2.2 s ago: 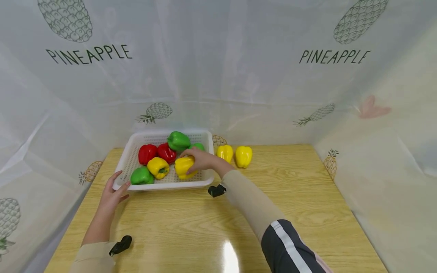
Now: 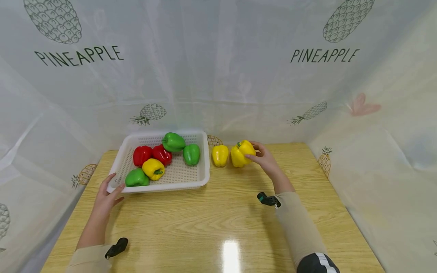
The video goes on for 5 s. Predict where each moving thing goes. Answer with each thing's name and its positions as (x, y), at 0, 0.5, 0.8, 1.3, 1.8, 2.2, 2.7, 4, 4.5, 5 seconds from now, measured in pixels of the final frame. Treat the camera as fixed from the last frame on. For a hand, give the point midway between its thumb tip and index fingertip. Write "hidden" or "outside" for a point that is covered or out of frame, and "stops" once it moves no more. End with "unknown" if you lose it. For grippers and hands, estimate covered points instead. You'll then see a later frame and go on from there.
yellow bell pepper: (244, 151) (253, 150) (256, 152) (259, 155) stops
right hand: (249, 149) (260, 147) (264, 148) (267, 150) (266, 152) (266, 152) (268, 154) (269, 153) (270, 151) (258, 142)

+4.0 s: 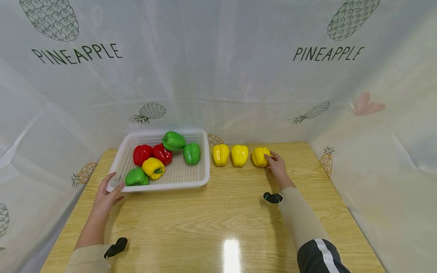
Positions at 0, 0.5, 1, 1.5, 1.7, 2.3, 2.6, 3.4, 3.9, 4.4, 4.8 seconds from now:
right hand: (271, 153) (272, 151) (259, 142) (232, 143) (221, 145) (192, 152) (180, 156) (161, 164) (157, 169) (157, 175) (158, 176)

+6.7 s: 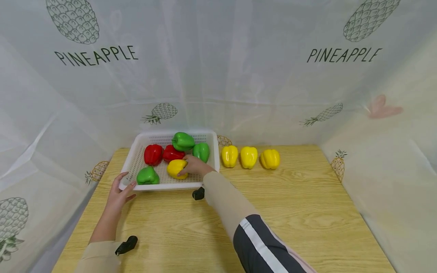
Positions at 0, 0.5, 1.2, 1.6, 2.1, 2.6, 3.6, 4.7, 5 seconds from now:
yellow bell pepper: (178, 169) (180, 170) (176, 164) (183, 158) (198, 153) (214, 153) (255, 158) (287, 163) (293, 164)
right hand: (179, 168) (180, 169) (175, 163) (183, 156) (201, 149) (219, 151) (261, 157) (295, 160) (300, 160)

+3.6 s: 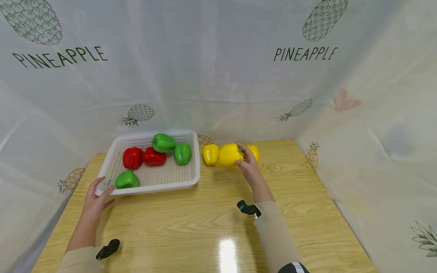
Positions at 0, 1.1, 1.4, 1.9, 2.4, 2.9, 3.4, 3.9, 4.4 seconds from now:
yellow bell pepper: (231, 155) (262, 158) (268, 158) (275, 158) (276, 156) (273, 155) (271, 153) stops
right hand: (237, 153) (270, 155) (275, 154) (282, 151) (283, 149) (276, 150) stops

